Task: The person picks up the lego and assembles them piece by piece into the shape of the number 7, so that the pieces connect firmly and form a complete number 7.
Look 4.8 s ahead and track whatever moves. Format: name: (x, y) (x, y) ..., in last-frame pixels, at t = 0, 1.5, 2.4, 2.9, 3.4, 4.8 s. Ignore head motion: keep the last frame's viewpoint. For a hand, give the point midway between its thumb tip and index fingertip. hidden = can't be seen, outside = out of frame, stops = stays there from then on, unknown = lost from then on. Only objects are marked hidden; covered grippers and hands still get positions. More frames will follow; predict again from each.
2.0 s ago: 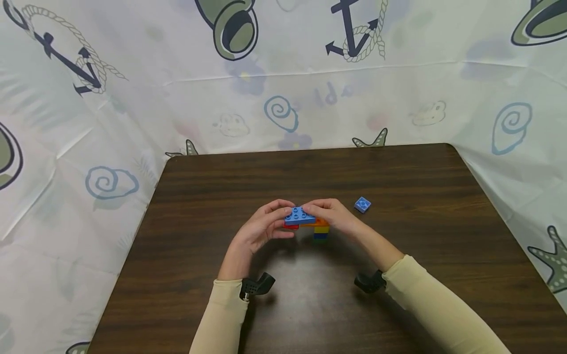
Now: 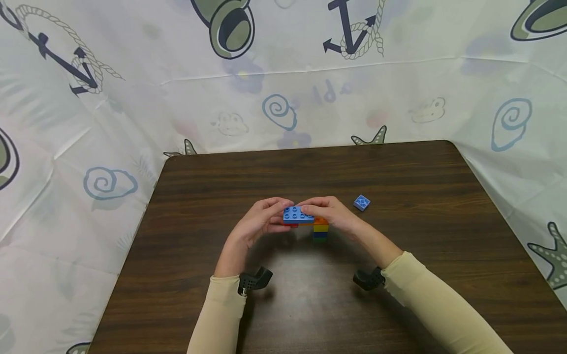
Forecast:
left hand: (283, 204) (287, 207) (288, 205) (290, 204) (294, 215) (313, 219)
right hand: (294, 207) (296, 208) (298, 210) (300, 208) (307, 208) (356, 204)

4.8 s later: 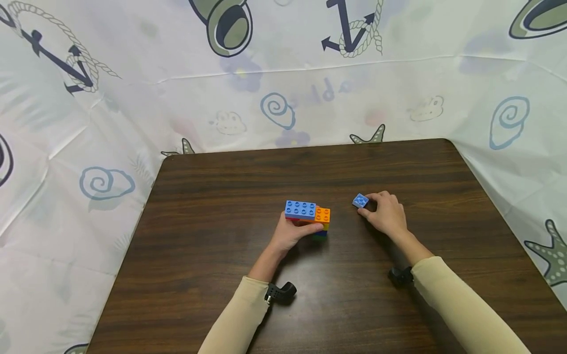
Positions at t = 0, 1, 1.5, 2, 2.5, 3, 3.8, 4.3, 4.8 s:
small light blue square lego brick: (361, 201) (349, 197) (338, 197) (328, 209) (324, 210) (325, 210) (320, 212) stops
left hand: (312, 218) (315, 224) (315, 223) (316, 223) (316, 223) (314, 219) (303, 216) (298, 208) (294, 206)
right hand: (355, 203) (340, 197) (325, 198) (317, 210) (312, 213) (313, 212) (310, 213) stops

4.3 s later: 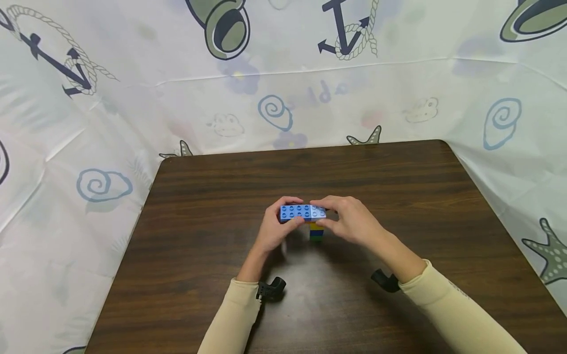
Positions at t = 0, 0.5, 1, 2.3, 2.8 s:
long light blue lego brick: (295, 212) (295, 213) (295, 213) (303, 200) (301, 204)
small light blue square lego brick: (318, 211) (318, 212) (318, 212) (322, 199) (319, 204)
left hand: (295, 209) (291, 206) (289, 206) (284, 205) (282, 210)
right hand: (307, 213) (306, 214) (305, 214) (316, 200) (314, 205)

